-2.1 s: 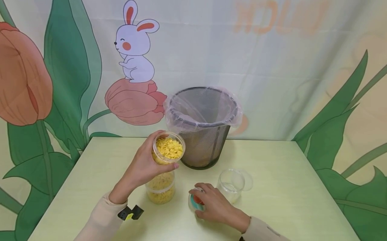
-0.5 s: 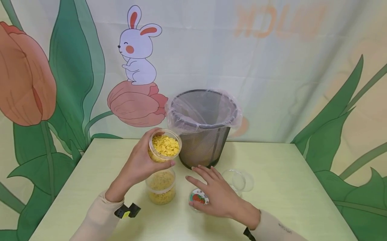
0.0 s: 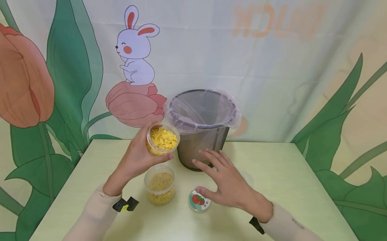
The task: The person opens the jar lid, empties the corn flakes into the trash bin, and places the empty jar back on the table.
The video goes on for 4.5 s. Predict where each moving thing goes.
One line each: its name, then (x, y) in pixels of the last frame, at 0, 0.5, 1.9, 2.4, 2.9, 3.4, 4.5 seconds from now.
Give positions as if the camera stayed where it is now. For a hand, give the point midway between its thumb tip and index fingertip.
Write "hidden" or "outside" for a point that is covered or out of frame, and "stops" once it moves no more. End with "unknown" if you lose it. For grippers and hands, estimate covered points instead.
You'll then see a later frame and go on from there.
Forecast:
small clear plastic jar: (162, 140) (162, 131) (159, 107) (159, 106) (161, 103) (164, 96) (172, 86)
left hand: (165, 137) (165, 128) (161, 108) (161, 107) (162, 103) (164, 98) (172, 89)
right hand: (191, 168) (201, 144) (217, 100) (223, 103) stops

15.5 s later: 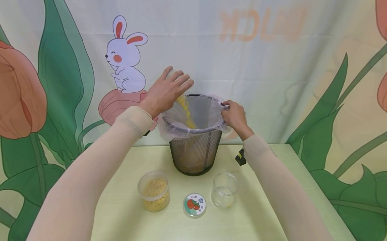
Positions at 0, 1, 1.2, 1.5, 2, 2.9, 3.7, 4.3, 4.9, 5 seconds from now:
left hand: (180, 91) (183, 92) (183, 92) (184, 92) (184, 95) (187, 99) stops

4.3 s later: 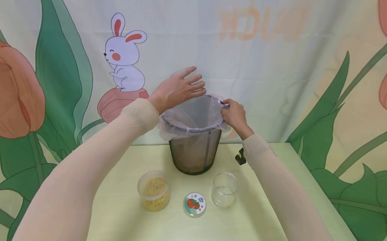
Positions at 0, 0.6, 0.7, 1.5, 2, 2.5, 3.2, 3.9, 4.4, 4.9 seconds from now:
small clear plastic jar: (185, 86) (183, 88) (183, 87) (182, 87) (180, 86) (178, 83) (171, 83) (176, 99) (183, 114) (187, 127)
left hand: (187, 96) (186, 98) (186, 97) (182, 89) (181, 87) (175, 85) (169, 87) (172, 100) (178, 114) (180, 126)
right hand: (216, 107) (216, 107) (216, 107) (215, 105) (217, 103) (214, 97) (205, 93) (197, 104) (185, 117) (182, 127)

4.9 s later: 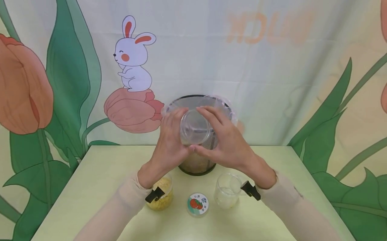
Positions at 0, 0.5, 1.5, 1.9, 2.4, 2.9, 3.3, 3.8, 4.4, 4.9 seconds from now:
small clear plastic jar: (195, 128) (197, 139) (195, 152) (194, 162) (192, 171) (190, 177) (189, 179) (187, 184) stops
left hand: (187, 127) (188, 135) (188, 151) (179, 159) (170, 165) (163, 170) (160, 172) (159, 173) (156, 175) (153, 177)
right hand: (190, 128) (187, 135) (190, 145) (189, 154) (186, 161) (183, 166) (181, 167) (178, 171) stops

